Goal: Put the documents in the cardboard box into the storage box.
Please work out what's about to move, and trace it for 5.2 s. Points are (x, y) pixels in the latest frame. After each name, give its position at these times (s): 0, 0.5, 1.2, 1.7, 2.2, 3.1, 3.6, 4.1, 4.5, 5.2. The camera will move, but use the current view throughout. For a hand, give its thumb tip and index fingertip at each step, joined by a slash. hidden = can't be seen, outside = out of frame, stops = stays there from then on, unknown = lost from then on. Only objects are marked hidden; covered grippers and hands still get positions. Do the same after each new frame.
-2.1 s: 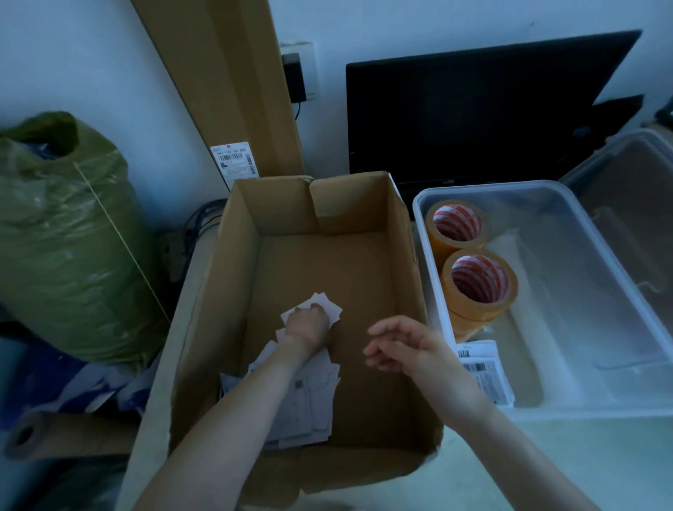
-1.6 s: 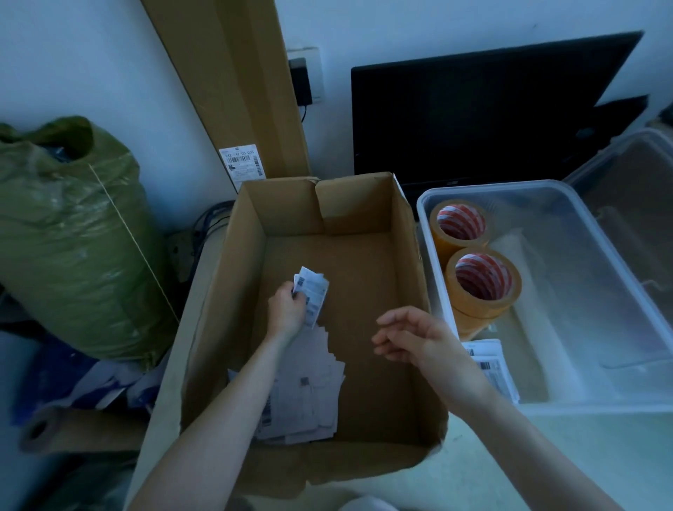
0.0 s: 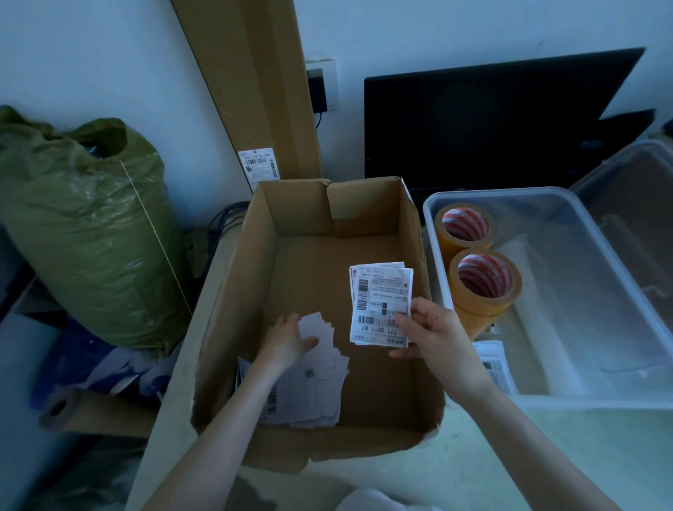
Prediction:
stack of white shipping labels: (381, 305) (391, 306) (397, 307) (380, 315) (418, 323) (495, 369) stops
white shipping label: hidden (300, 341) (319, 294) (365, 315) (406, 323) hidden hidden hidden hidden hidden
left hand: (316, 336)/(299, 315) (311, 350)/(311, 342) (299, 278)/(310, 275) (362, 279)/(352, 285) (400, 275)/(398, 280) (399, 306)/(415, 309) (385, 309)/(401, 312) (327, 330)/(333, 333) (309, 385)/(299, 359) (301, 364)/(301, 362)
right hand: (395, 318)/(388, 309) (403, 320)/(395, 312) (409, 313)/(402, 306) (392, 314)/(378, 315) (420, 323)/(405, 318) (495, 368)/(474, 351) (502, 349)/(481, 339) (432, 329)/(424, 328) (375, 345)/(366, 343) (367, 352)/(359, 346)

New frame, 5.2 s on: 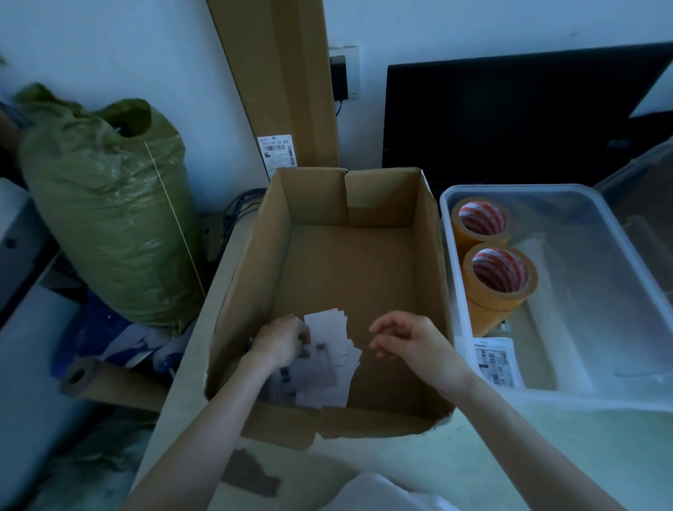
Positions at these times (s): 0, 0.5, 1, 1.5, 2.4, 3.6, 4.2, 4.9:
white shipping label with QR code: (308, 368) (364, 317) (417, 290) (416, 296) (422, 279) (458, 306) (513, 364) hidden
stack of white shipping labels: hidden hidden hidden (330, 339) (380, 304) (476, 301) (530, 357) (502, 361)
left hand: (311, 348)/(310, 346) (345, 317)/(352, 305) (322, 366)/(337, 321) (323, 367)/(318, 345) (353, 271)/(359, 281) (428, 292)/(424, 303) (426, 302)/(435, 309) (414, 307)/(426, 313)
right hand: (377, 338)/(369, 332) (380, 320)/(369, 318) (433, 300)/(422, 283) (431, 306)/(419, 289) (441, 286)/(422, 278) (479, 313)/(480, 307) (536, 342)/(526, 347) (530, 345)/(501, 340)

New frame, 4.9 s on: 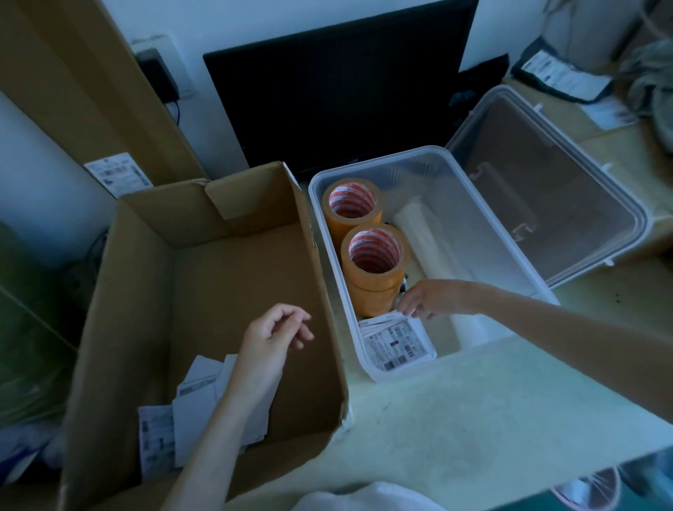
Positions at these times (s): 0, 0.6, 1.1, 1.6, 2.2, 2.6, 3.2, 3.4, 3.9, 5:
stack of white shipping labels: hidden hidden (247, 393) (254, 382) (232, 368) (228, 357) (244, 360) (252, 357) (287, 315) (301, 315)
left hand: (298, 317)/(311, 319) (243, 325)/(253, 323) (223, 405)/(216, 368) (266, 407)/(229, 368) (226, 356)/(229, 371) (218, 342)/(220, 330) (207, 320)/(231, 328) (223, 324)/(234, 330) (247, 361)/(245, 357) (248, 392)/(256, 361)
right hand: (424, 309)/(401, 312) (335, 300)/(318, 307) (272, 345)/(255, 352) (284, 334)/(266, 338) (301, 322)/(285, 324) (254, 352)/(243, 348) (263, 359)/(245, 361) (265, 350)/(248, 351) (297, 317)/(283, 305) (308, 317)/(298, 296)

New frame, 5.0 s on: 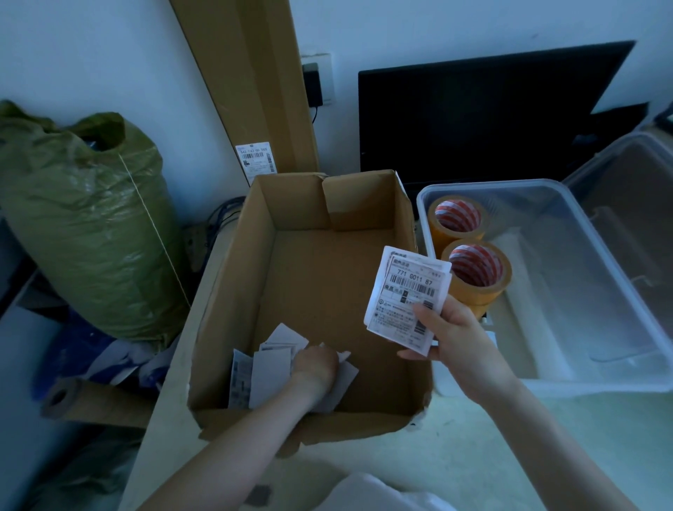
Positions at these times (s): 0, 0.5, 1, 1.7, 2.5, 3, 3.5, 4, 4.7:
stack of white shipping labels: (408, 300) (399, 296) (383, 307) (414, 301) (414, 304) (413, 304) (378, 303) (377, 315) (399, 312)
white shipping label: (334, 360) (315, 303) (363, 303) (413, 299) (413, 300) (412, 301) hidden hidden hidden
small bunch of white shipping labels: hidden hidden hidden (334, 372) (317, 344) (314, 318) (366, 301) (377, 315) hidden
left hand: (322, 366)/(331, 342) (317, 297)/(321, 286) (342, 281)/(352, 290) (336, 389)/(323, 354) (323, 368)/(326, 341) (303, 300)/(305, 296) (344, 288)/(341, 278) (348, 272)/(366, 283) (319, 378)/(311, 331)
right hand: (412, 305)/(407, 284) (405, 306)/(396, 286) (390, 310)/(378, 299) (427, 309)/(412, 290) (427, 309)/(413, 291) (424, 309)/(413, 289) (397, 301)/(379, 291) (388, 314)/(374, 303) (410, 313)/(397, 300)

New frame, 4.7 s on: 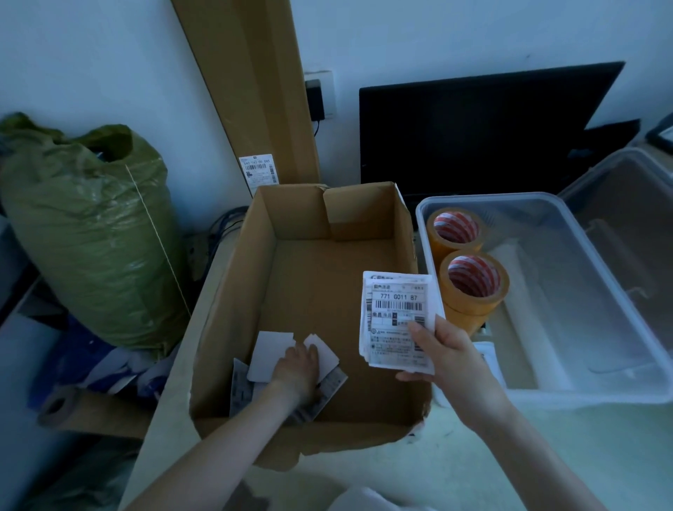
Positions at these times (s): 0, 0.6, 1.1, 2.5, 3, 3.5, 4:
stack of white shipping labels: (399, 321) (407, 321) (404, 316) (491, 343) (474, 368) stops
small bunch of white shipping labels: (318, 357) (307, 340) (338, 301) (486, 344) hidden hidden hidden
left hand: (319, 388)/(311, 340) (302, 342)/(301, 346) (319, 296)/(326, 288) (414, 307)/(429, 307) (398, 314)/(414, 313) (382, 308)/(396, 307) (294, 325)/(294, 320)
right hand: (409, 323)/(397, 310) (416, 323)/(405, 307) (412, 319)/(402, 297) (522, 348)/(506, 339) (512, 372)/(495, 366) (505, 328)/(492, 327) (416, 319)/(406, 309)

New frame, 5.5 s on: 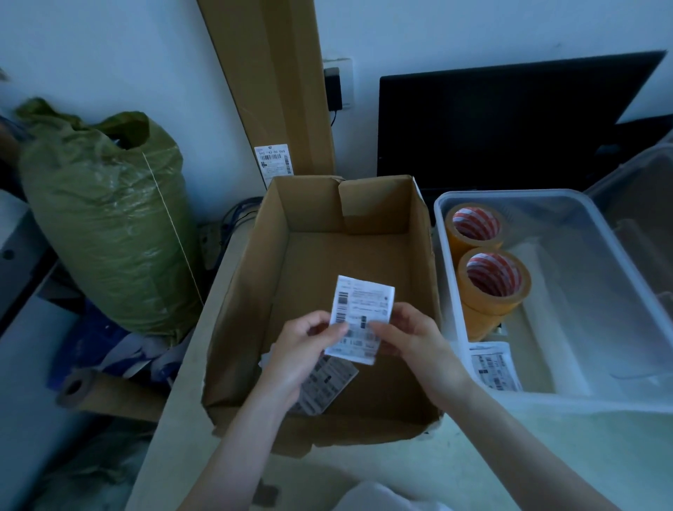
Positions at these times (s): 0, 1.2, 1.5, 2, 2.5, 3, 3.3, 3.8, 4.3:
white shipping label: (360, 319) (383, 319) (388, 320) (384, 316) (401, 323) (409, 313) (411, 311) hidden hidden
stack of white shipping labels: hidden (302, 345) (313, 311) (362, 312) (390, 317) (396, 306) (404, 307) (413, 319) (515, 333)
white shipping label: hidden (288, 367) (295, 320) (339, 304) (351, 287) (347, 294) (365, 282) (417, 321) (519, 334)
left hand: (349, 321)/(353, 325) (292, 336)/(294, 323) (298, 298)/(294, 302) (334, 274)/(331, 273) (337, 255)/(336, 252) (328, 276)/(342, 276) (328, 271)/(339, 275) (380, 292)/(397, 298) (410, 313)/(430, 314)
right hand: (373, 323)/(370, 308) (397, 316)/(388, 312) (401, 313)/(393, 309) (392, 305)/(378, 302) (401, 324)/(389, 312) (417, 310)/(400, 297) (420, 307)/(403, 295) (425, 320)/(411, 307) (537, 331)/(532, 334)

